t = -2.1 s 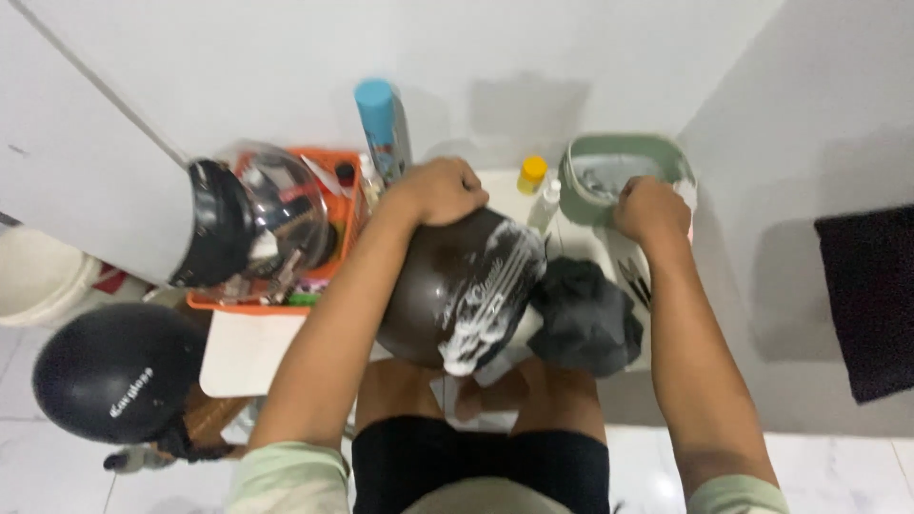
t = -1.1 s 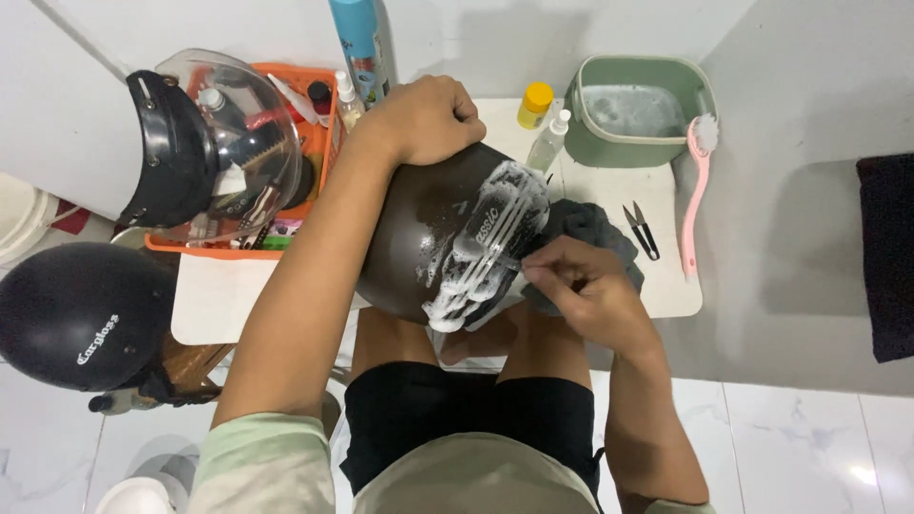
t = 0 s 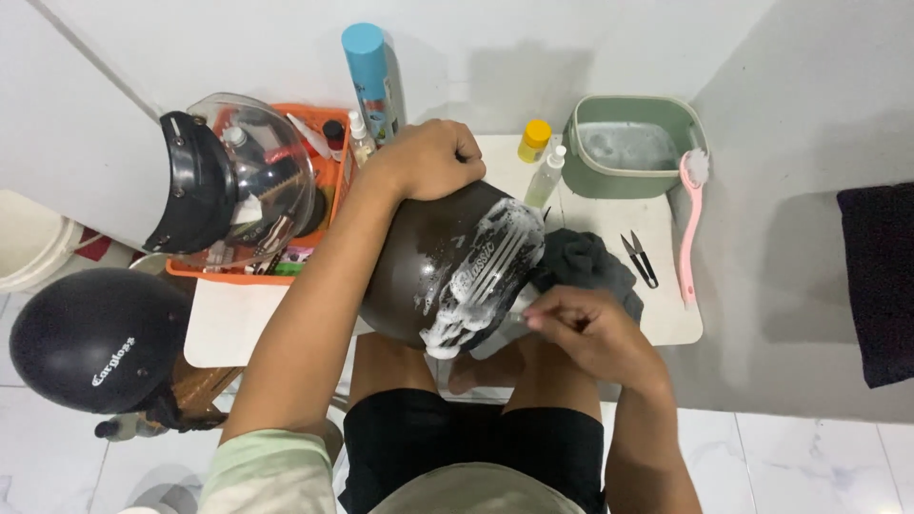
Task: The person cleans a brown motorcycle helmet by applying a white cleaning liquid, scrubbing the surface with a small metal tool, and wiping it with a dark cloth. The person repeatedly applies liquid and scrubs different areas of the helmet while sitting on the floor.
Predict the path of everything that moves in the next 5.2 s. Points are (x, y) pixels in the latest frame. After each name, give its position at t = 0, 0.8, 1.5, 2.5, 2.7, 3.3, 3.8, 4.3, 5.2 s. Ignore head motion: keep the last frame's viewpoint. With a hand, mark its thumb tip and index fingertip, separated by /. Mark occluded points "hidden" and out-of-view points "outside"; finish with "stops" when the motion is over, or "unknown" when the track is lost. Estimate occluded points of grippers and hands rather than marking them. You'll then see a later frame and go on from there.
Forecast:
clear toothbrush: (511, 316) (535, 320) (555, 238) (494, 342) (540, 287) (530, 331) (568, 275) (622, 251) (635, 201)
dark grey cloth: (586, 267) (586, 267) (586, 267) (586, 267) (586, 267) (586, 267) (586, 267) (586, 267) (580, 293)
right hand: (544, 308)/(537, 306) (557, 307)/(551, 308) (559, 261)/(551, 265) (520, 325)/(518, 324) (552, 309)/(546, 310) (556, 318)/(552, 315) (569, 287)/(565, 295) (614, 253)/(609, 252) (561, 295)/(591, 259)

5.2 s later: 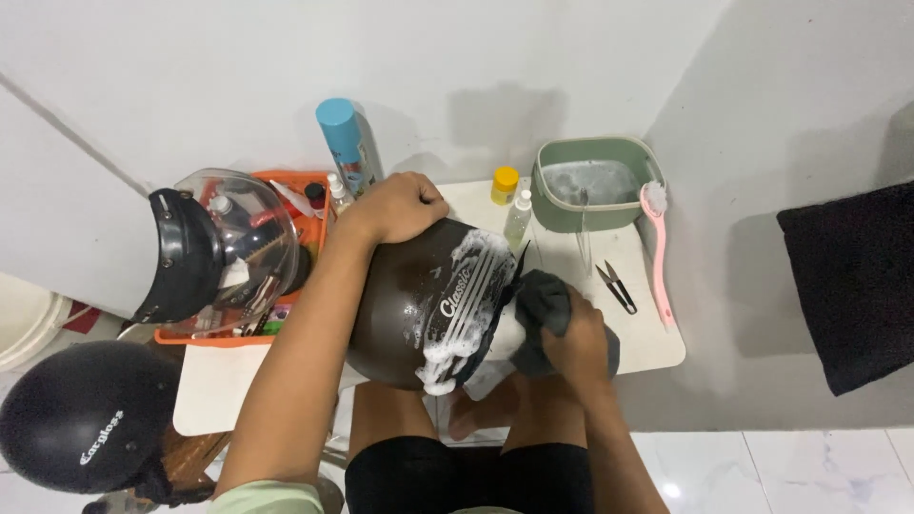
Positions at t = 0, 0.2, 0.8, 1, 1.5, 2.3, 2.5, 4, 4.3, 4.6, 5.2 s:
brown motorcycle helmet: (428, 303) (433, 304) (421, 315) (403, 305) (434, 296) (426, 308) (415, 320) (423, 316) (420, 325) (433, 280) (436, 299)
dark grey cloth: (550, 317) (572, 303) (457, 261) (450, 299) (443, 395) (483, 254) (443, 290) (463, 255) (442, 271) (422, 360) (483, 412)
left hand: (438, 198)/(427, 222) (440, 197)/(432, 222) (438, 205)/(436, 222) (436, 207)/(433, 227) (441, 217)/(431, 218) (434, 201)/(428, 202) (438, 205)/(430, 208) (440, 203)/(438, 212) (447, 208)/(439, 221) (444, 211)/(436, 222) (438, 205)/(427, 215)
right hand: (542, 322)/(566, 285) (587, 298)/(602, 270) (482, 300)/(474, 237) (464, 351)/(442, 298) (452, 454)/(422, 417) (496, 265)/(503, 215) (450, 315)/(455, 274) (487, 233)/(495, 199) (475, 288)/(478, 255) (436, 410)/(443, 348) (492, 434)/(494, 396)

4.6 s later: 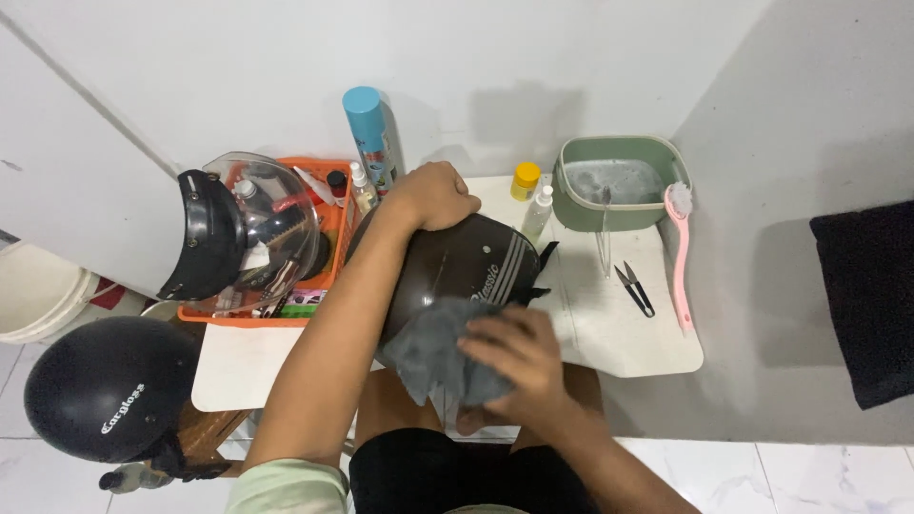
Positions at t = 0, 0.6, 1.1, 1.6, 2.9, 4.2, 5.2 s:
brown motorcycle helmet: (451, 271) (453, 290) (424, 289) (452, 290) (445, 293) (448, 285) (451, 287)
dark grey cloth: (443, 350) (497, 402) (481, 299) (485, 391) (542, 232) (599, 311) (599, 311)
left hand: (467, 203)/(457, 213) (461, 196)/(449, 206) (458, 190)/(453, 194) (459, 198)/(446, 207) (464, 193)/(458, 217) (451, 186)/(450, 203) (437, 190)/(426, 209)
right hand: (451, 401)/(460, 340) (503, 430)/(508, 391) (486, 298)/(509, 241) (426, 429)/(408, 415) (564, 220)/(573, 178) (519, 354)/(521, 317) (515, 376)/(538, 323)

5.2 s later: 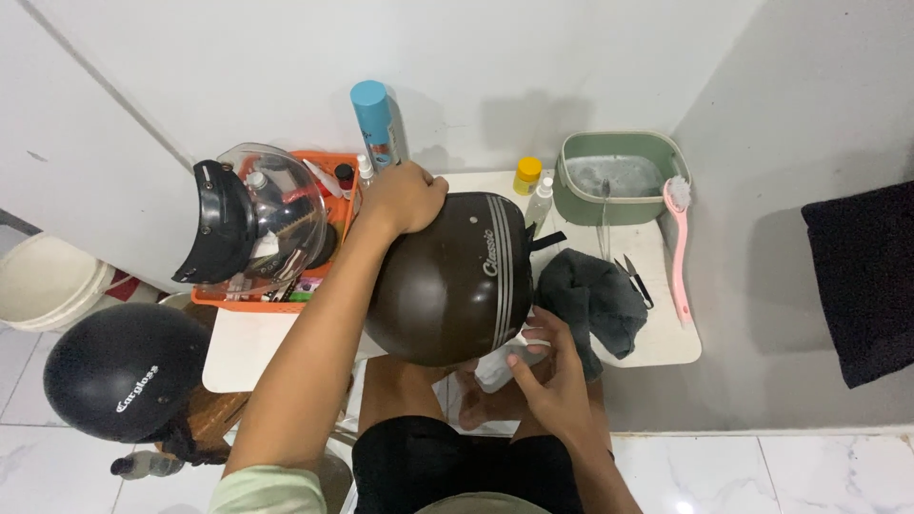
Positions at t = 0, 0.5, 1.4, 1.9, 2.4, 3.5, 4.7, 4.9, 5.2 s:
brown motorcycle helmet: (448, 277) (442, 301) (444, 307) (446, 307) (444, 310) (452, 276) (464, 275) (464, 277) (456, 272)
small clear spray bottle: (538, 204) (538, 204) (538, 204) (538, 204) (538, 204) (547, 207) (566, 322) (546, 308) (516, 307)
left hand: (435, 183)/(425, 201) (435, 212)/(424, 232) (447, 218)/(436, 238) (442, 219)/(431, 241) (437, 220)/(424, 241) (412, 204)/(403, 244) (442, 215)/(435, 227) stops
right hand: (510, 362)/(532, 311) (510, 369)/(519, 326) (493, 364)/(479, 332) (534, 343)/(541, 311) (500, 346)/(520, 302) (539, 222)/(565, 189) (559, 318)/(581, 264) (529, 324)/(543, 268) (498, 314)/(511, 267)

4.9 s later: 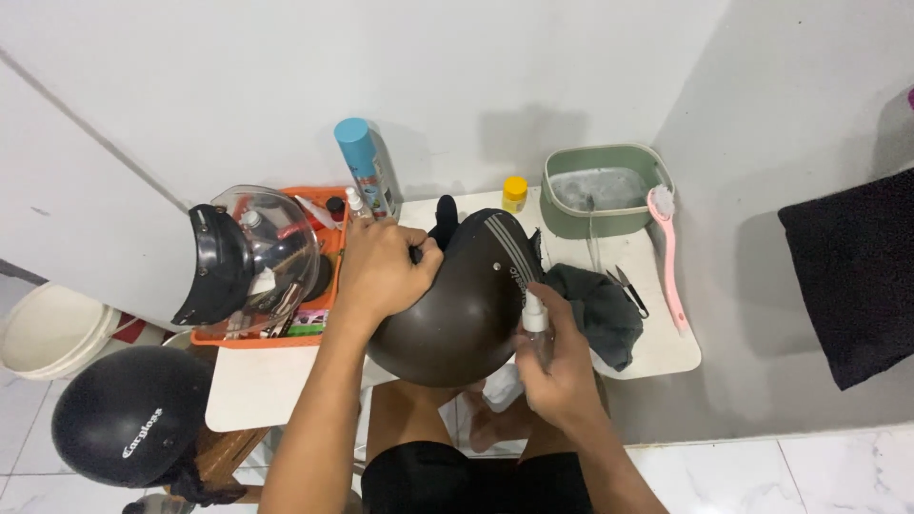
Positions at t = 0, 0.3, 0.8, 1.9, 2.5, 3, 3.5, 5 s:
clear toothbrush: (593, 234) (593, 234) (593, 234) (593, 234) (600, 227) (501, 315) (515, 272) (497, 239)
small clear spray bottle: (536, 328) (505, 330) (540, 283) (543, 233) stops
left hand: (428, 245)/(422, 256) (425, 243)/(421, 257) (421, 242)/(417, 268) (416, 237)/(417, 272) (414, 239)/(415, 265) (407, 244)/(405, 250) (407, 251)/(406, 259) (405, 258)/(404, 291)
right hand: (521, 344)/(530, 288) (489, 338)/(497, 291) (521, 293)/(533, 243) (533, 237)/(551, 206) (603, 260)/(611, 246) (539, 334)/(526, 314) (535, 300)/(527, 286) (526, 260)/(511, 259)

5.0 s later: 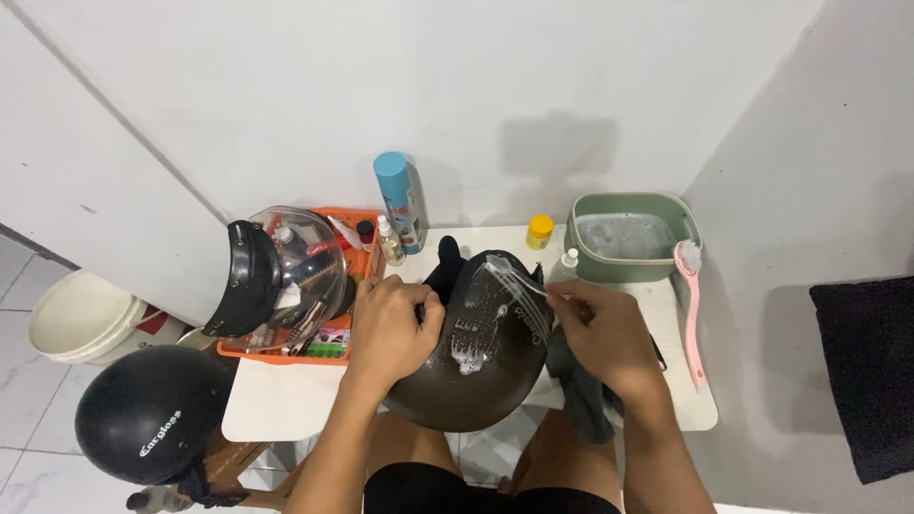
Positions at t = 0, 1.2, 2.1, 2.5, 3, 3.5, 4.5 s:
clear toothbrush: (526, 283) (506, 360) (522, 300) (504, 360) (634, 238) (625, 231) (510, 362)
left hand: (432, 295)/(428, 328) (415, 302)/(419, 306) (425, 303)/(424, 313) (424, 302)/(419, 317) (428, 295)/(418, 335) (426, 303)/(425, 315) (413, 305)/(410, 320)
right hand: (554, 309)/(537, 305) (548, 370)/(540, 360) (541, 342)/(533, 326) (549, 362)/(539, 353) (651, 251)/(647, 250) (646, 242)/(645, 239) (547, 373)/(544, 370)

